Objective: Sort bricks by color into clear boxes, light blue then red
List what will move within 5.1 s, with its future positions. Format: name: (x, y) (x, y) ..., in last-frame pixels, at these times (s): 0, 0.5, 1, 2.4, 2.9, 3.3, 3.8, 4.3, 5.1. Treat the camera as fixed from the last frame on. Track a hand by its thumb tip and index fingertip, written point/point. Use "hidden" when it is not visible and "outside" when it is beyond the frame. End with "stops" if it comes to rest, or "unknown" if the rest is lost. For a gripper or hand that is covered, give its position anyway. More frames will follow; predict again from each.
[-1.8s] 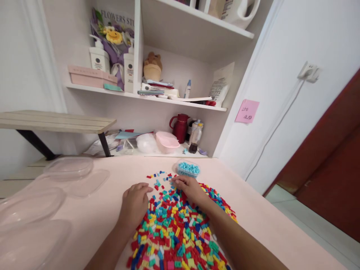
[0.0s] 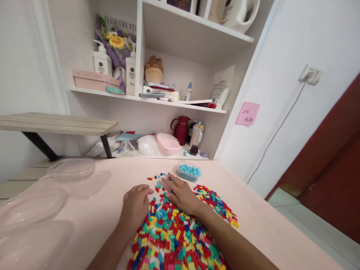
right hand: (166, 196)/(163, 181) (169, 194)/(162, 187) (177, 183)/(171, 181) (200, 169)/(197, 167) (173, 187)/(165, 177) (166, 195)/(160, 194) (167, 193)/(162, 179) (163, 186)/(154, 178) (170, 187)/(164, 187)

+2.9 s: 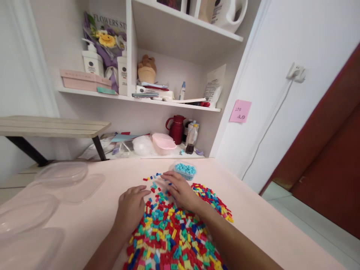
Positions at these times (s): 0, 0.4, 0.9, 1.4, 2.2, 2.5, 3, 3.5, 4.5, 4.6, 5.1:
right hand: (168, 187)/(160, 178) (161, 195)/(156, 195) (162, 193)/(157, 179) (159, 187)/(150, 179) (166, 187)/(160, 187) (169, 182)/(165, 182) (197, 159)/(193, 156) (163, 189)/(156, 185) (189, 165)/(185, 160) (196, 162)/(192, 156) (173, 177)/(165, 178)

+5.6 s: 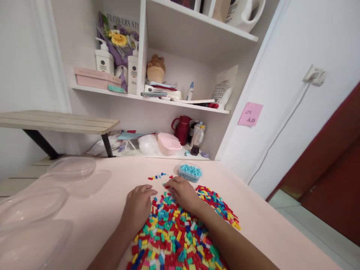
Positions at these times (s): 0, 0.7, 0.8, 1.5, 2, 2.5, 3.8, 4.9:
right hand: (171, 189)/(164, 187) (173, 182)/(166, 178) (171, 184)/(164, 180) (172, 188)/(167, 188) (197, 165)/(192, 159) (175, 181)/(170, 176) (173, 184)/(169, 186) (195, 159)/(191, 160)

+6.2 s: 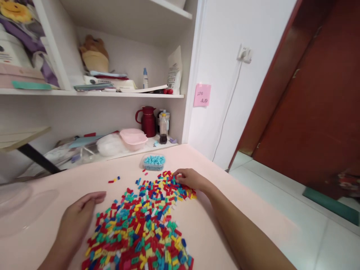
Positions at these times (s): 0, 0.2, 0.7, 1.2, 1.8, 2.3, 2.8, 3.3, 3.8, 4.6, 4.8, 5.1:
pile of multicolored bricks: (139, 227) (139, 227) (139, 244) (135, 238) (130, 219) (138, 210) (134, 214) (137, 213) (129, 216) (124, 221) stops
left hand: (96, 198)/(103, 195) (99, 200)/(107, 196) (94, 197)/(102, 193) (90, 202)/(101, 196) (95, 203)/(106, 197) (96, 203)/(106, 198) (95, 201)/(105, 196) (88, 197)/(99, 191) (93, 196)/(104, 191) (72, 196)/(87, 193) (68, 197)/(83, 193) (78, 194)/(91, 194)
right hand: (177, 182)/(173, 178) (164, 191)/(157, 186) (153, 196)/(144, 195) outside outside (99, 264)/(93, 266) (163, 208)/(157, 193) (177, 178)/(174, 170) (133, 196)/(137, 181) (164, 185)/(161, 174) (158, 170)/(160, 154) (154, 176)/(153, 149)

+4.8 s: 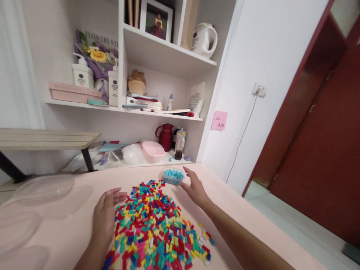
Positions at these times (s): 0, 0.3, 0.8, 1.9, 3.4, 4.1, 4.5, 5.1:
clear box of light blue bricks: (173, 176) (171, 176) (182, 184) (195, 201) (200, 200) (193, 199) stops
left hand: (113, 191)/(120, 190) (119, 190)/(125, 193) (106, 190)/(115, 191) (117, 189)/(120, 183) (195, 210)/(209, 198) (182, 208)/(195, 193) (182, 207)/(191, 193) outside
right hand: (181, 183)/(183, 168) (174, 188)/(174, 162) (186, 195)/(183, 171) (222, 180)/(206, 178) (214, 183)/(198, 183) (203, 190)/(196, 189) (205, 196)/(198, 182) (215, 185)/(207, 180)

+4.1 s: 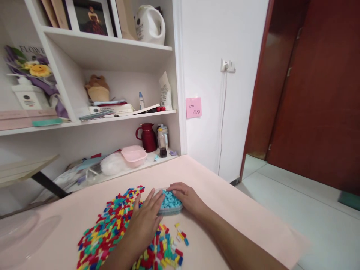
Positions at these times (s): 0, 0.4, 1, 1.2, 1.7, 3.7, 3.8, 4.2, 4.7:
clear plastic lid: (35, 236) (35, 236) (35, 236) (35, 236) (35, 236) hidden (72, 233) (72, 234) (61, 223)
left hand: (156, 215)/(167, 195) (151, 215)/(159, 197) outside outside (52, 243)/(59, 224) unknown
right hand: (173, 190)/(168, 190) (173, 197)/(169, 182) (191, 179)/(187, 175) (191, 178)/(188, 175) (189, 178)/(187, 175) (183, 181)/(181, 179) (183, 182)/(180, 179) (182, 183)/(180, 180) (185, 179)/(182, 176)

